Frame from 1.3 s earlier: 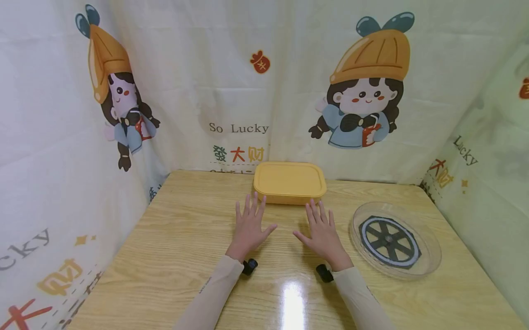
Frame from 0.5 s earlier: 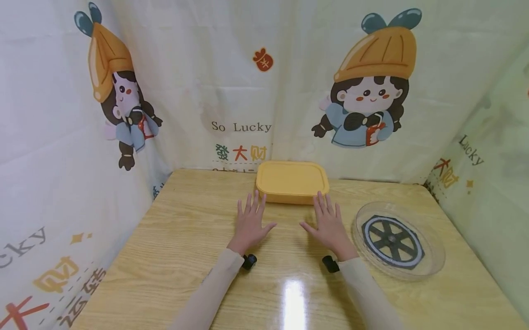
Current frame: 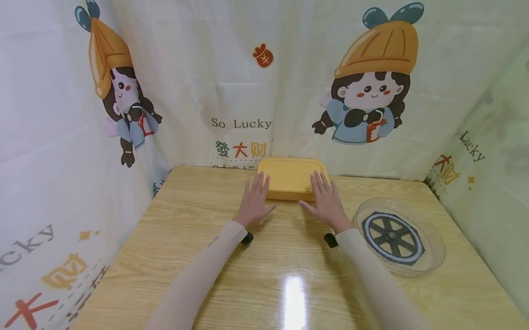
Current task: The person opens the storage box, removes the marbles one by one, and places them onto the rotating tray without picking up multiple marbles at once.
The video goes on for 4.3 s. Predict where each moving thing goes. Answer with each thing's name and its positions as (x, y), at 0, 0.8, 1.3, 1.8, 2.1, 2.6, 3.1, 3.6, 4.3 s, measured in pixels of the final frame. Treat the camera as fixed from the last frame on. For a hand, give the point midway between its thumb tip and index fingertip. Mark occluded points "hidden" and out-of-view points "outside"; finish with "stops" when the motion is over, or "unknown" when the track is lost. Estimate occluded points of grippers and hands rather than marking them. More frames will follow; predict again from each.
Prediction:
yellow storage box: (292, 194) (291, 195) (293, 196) (291, 205) (290, 212) (290, 222) (291, 227) (293, 230) (286, 233)
yellow box lid: (292, 174) (291, 176) (293, 177) (291, 184) (290, 190) (290, 198) (291, 202) (293, 204) (293, 206)
left hand: (273, 191) (282, 184) (283, 186) (281, 194) (280, 201) (279, 211) (284, 224) (284, 212) (277, 205)

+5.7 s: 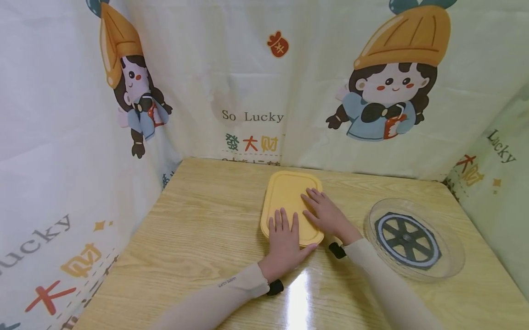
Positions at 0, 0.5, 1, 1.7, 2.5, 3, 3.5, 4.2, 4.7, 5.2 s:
yellow storage box: (293, 225) (295, 228) (295, 227) (297, 227) (296, 227) (299, 228) (298, 220) (297, 210) stops
yellow box lid: (293, 204) (295, 205) (295, 204) (297, 204) (297, 199) (298, 190) (297, 174) (262, 148) (236, 165) (225, 180)
left hand: (307, 231) (309, 235) (310, 245) (312, 244) (315, 234) (315, 216) (308, 184) (246, 126) (201, 152) (187, 180)
right hand: (304, 204) (316, 218) (321, 229) stops

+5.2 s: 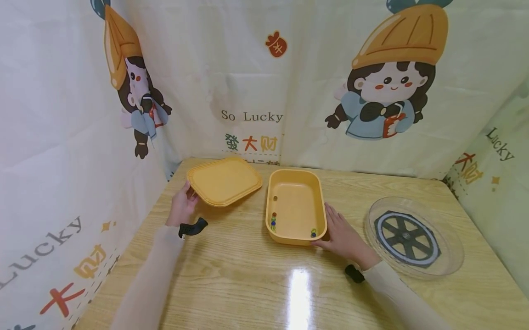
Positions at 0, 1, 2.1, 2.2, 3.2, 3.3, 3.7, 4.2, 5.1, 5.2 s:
yellow storage box: (295, 207) hidden (295, 207) (295, 207) (297, 207) (298, 208) (300, 210) (308, 215) (320, 220) (320, 220)
yellow box lid: (225, 180) (230, 191) stops
amber glass marble: (275, 198) (275, 198) (275, 198) (275, 198) (275, 198) (275, 198) (279, 199) (285, 201) (296, 202) (296, 202)
red glass marble: (274, 214) (274, 214) (274, 214) (274, 214) (274, 214) (274, 214) (278, 218) (285, 222) (296, 227) (296, 227)
left hand: (187, 180) (182, 202) (255, 191) (262, 195) (271, 202) (271, 202) (274, 205) (281, 211) (293, 218) (293, 218)

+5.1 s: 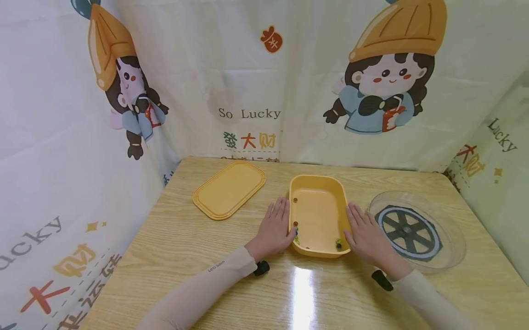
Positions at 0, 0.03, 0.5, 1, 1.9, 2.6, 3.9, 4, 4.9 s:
amber glass marble: (295, 200) (295, 200) (295, 200) (295, 200) (296, 200) (295, 198) (339, 189) (346, 190) (394, 199)
right hand: (348, 221) (348, 221) (332, 191) (299, 190) (295, 201) (295, 201) (338, 193) (346, 193) (397, 201)

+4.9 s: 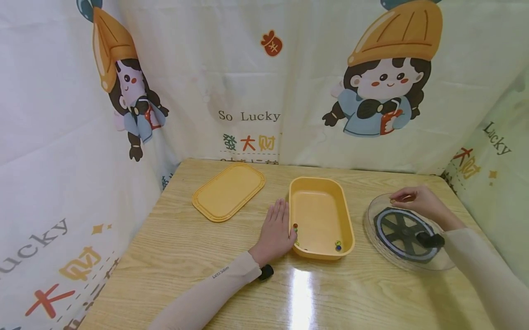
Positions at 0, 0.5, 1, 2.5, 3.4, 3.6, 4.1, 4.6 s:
amber glass marble: (392, 201) (397, 210) (394, 215) hidden hidden hidden hidden hidden
right hand: (395, 202) (400, 211) (398, 217) (376, 182) (303, 212) (299, 216) (296, 226) (296, 229)

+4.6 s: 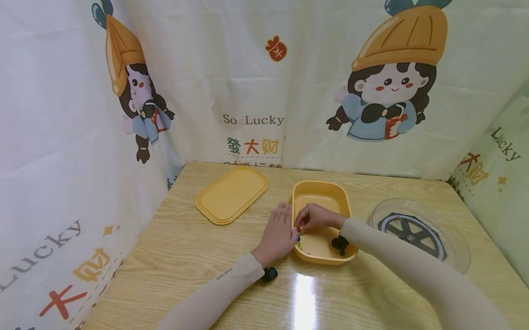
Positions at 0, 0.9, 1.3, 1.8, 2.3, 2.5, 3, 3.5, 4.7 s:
red glass marble: (298, 230) (298, 230) (299, 227) (304, 220) (313, 209) (319, 203) (337, 196) (362, 192) (402, 206)
right hand: (299, 233) (298, 232) (300, 229) (304, 222) (313, 211) (319, 207) (338, 198) (364, 192) (407, 207)

